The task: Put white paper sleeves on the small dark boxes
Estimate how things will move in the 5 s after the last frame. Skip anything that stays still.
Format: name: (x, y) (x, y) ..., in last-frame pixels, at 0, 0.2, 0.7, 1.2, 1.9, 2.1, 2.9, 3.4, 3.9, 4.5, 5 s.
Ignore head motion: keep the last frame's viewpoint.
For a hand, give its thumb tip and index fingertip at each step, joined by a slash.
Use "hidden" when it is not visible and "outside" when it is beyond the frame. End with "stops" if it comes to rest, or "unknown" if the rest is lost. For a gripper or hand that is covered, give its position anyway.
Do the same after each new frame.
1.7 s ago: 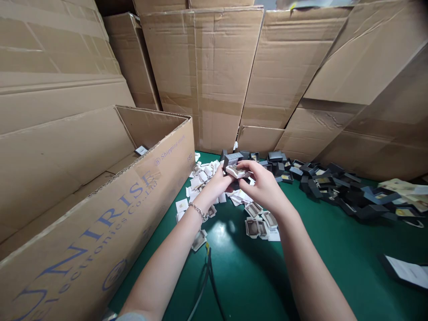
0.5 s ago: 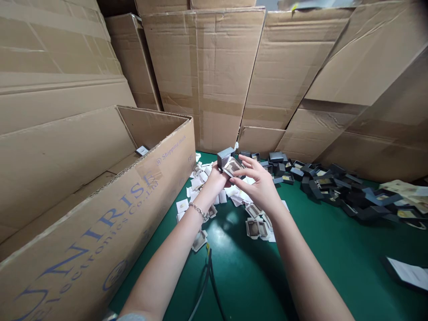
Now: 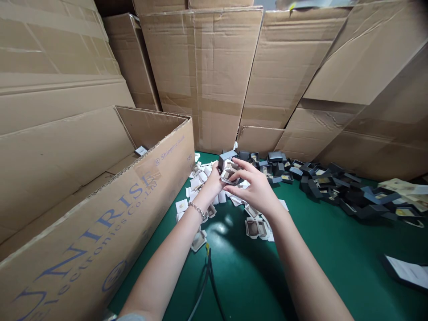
small dark hinged box: (229, 166) (230, 167) (233, 171) (235, 170) (233, 167) (233, 167) (238, 168) (240, 175) (242, 184) (236, 171) (237, 172)
white folded paper insert: (229, 171) (229, 172) (233, 177) (245, 170) (235, 168) (235, 168) (248, 174) (254, 172) (248, 173) (238, 171) (237, 172)
left hand: (232, 170)/(228, 159) (233, 176)/(228, 161) (230, 180)/(230, 165) (233, 172)/(234, 164) (227, 170)/(230, 165) (227, 169)/(229, 162) (241, 178)/(234, 157) (248, 186)/(241, 163) (242, 181)/(247, 167) (230, 163)/(232, 154) (231, 162)/(234, 156)
right hand: (227, 186)/(230, 184) (228, 186)/(233, 186) (233, 184)/(228, 167) (247, 169)/(251, 164) (238, 166)/(238, 165) (240, 164)/(236, 165) (245, 167)/(243, 169) (245, 167)/(251, 162) (241, 176)/(241, 164) (240, 170)/(246, 160) (244, 168)/(241, 162)

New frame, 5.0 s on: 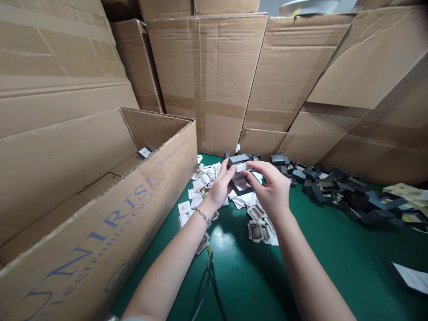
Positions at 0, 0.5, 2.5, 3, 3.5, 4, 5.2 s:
small dark hinged box: (241, 175) (241, 176) (240, 184) (244, 183) (243, 181) (243, 180) (243, 175)
white folded paper insert: (241, 175) (241, 176) (239, 183) (244, 182) (242, 180) (243, 181) (246, 178)
left hand: (235, 165)/(238, 159) (235, 163)/(238, 160) (238, 168)/(233, 173) (245, 167)/(248, 167) (243, 164)/(246, 165) (243, 165)/(243, 165) (247, 169)/(242, 160)
right hand: (248, 171)/(245, 165) (249, 171)/(244, 165) (244, 172)/(240, 172) (246, 171)/(252, 164) (249, 170)/(249, 169) stops

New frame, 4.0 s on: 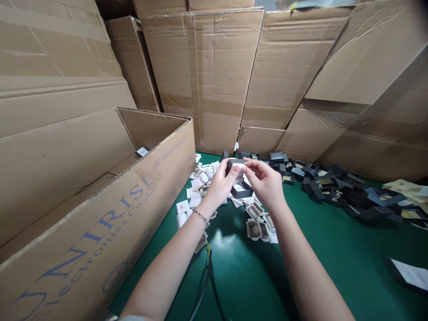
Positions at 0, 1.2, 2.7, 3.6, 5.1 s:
small dark hinged box: (239, 178) (227, 173) (230, 181) (236, 184) (238, 181)
white folded paper insert: (239, 179) hidden (227, 182) (234, 184) (237, 185)
left hand: (239, 163)/(240, 163) (243, 168)/(238, 159) (239, 165)/(240, 164) (243, 170)/(239, 171) (239, 173)/(237, 167)

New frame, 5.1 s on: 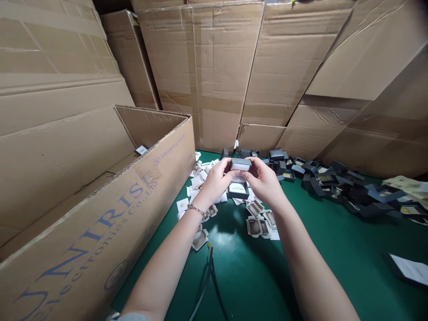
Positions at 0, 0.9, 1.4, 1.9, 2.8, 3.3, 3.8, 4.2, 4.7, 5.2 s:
small dark hinged box: (239, 178) (313, 200) (382, 231) stops
white folded paper insert: (238, 182) (315, 199) (391, 233) stops
small dark hinged box: hidden hidden hidden hidden (252, 168) (227, 165) (228, 166) (229, 166) (239, 168) (244, 172)
flat white paper card: hidden hidden hidden hidden hidden (248, 193) (246, 193) (255, 173) (252, 163) (249, 167)
left hand: (239, 170)/(237, 164) (243, 186)/(248, 180) (239, 190)/(243, 184) (241, 193)/(241, 186) (241, 172)/(239, 166) (226, 165)/(230, 163) (225, 167)/(231, 164) (223, 161)/(230, 164) (232, 168)/(242, 169) (236, 169)/(244, 168)
right hand: (240, 171)/(240, 163) (321, 197)/(309, 191) (307, 193)/(299, 186) unknown

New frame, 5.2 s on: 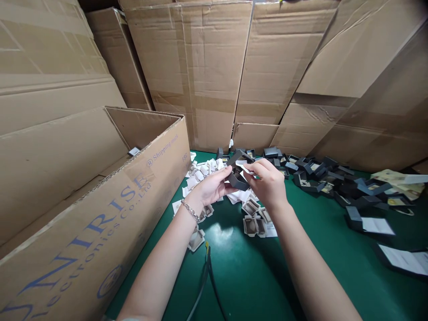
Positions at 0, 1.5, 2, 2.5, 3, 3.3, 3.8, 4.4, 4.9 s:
small dark hinged box: (238, 171) (232, 171) (227, 167) (226, 167) (229, 172) (232, 175) (232, 177) (231, 175) (228, 174)
flat white paper card: (243, 166) (230, 170) (226, 166) (226, 167) (227, 168) (230, 171) (232, 173) stops
left hand: (231, 168)/(239, 167) (229, 171)/(232, 165) (230, 169)/(231, 158) (228, 170)/(226, 157) (233, 180)/(233, 161) (238, 183)/(239, 165) (237, 184)/(238, 167) (234, 181)/(235, 165) (237, 183)/(231, 163)
right hand: (247, 169)/(243, 170) (240, 182)/(227, 179) (230, 185)/(223, 183) (221, 190)/(219, 182) (250, 162)/(243, 164) (236, 175)/(231, 163) (234, 178)/(229, 168) (236, 176)/(234, 174) (236, 173)/(235, 176)

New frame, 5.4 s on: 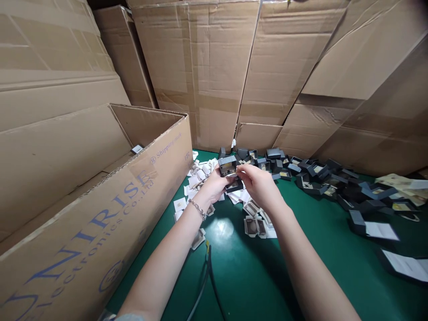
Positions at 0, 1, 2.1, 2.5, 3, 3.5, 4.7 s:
left hand: (240, 180)/(233, 163) (237, 181)/(233, 163) (240, 180)/(236, 166) (240, 180)/(237, 165) (237, 184)/(237, 165) (237, 185)/(241, 168) (230, 164)/(229, 160)
right hand: (241, 173)/(237, 175) (243, 173)/(239, 175) (242, 171)/(238, 173) (242, 171)/(238, 172) (240, 171)/(238, 163) (234, 178)/(231, 170) (246, 171)/(244, 166)

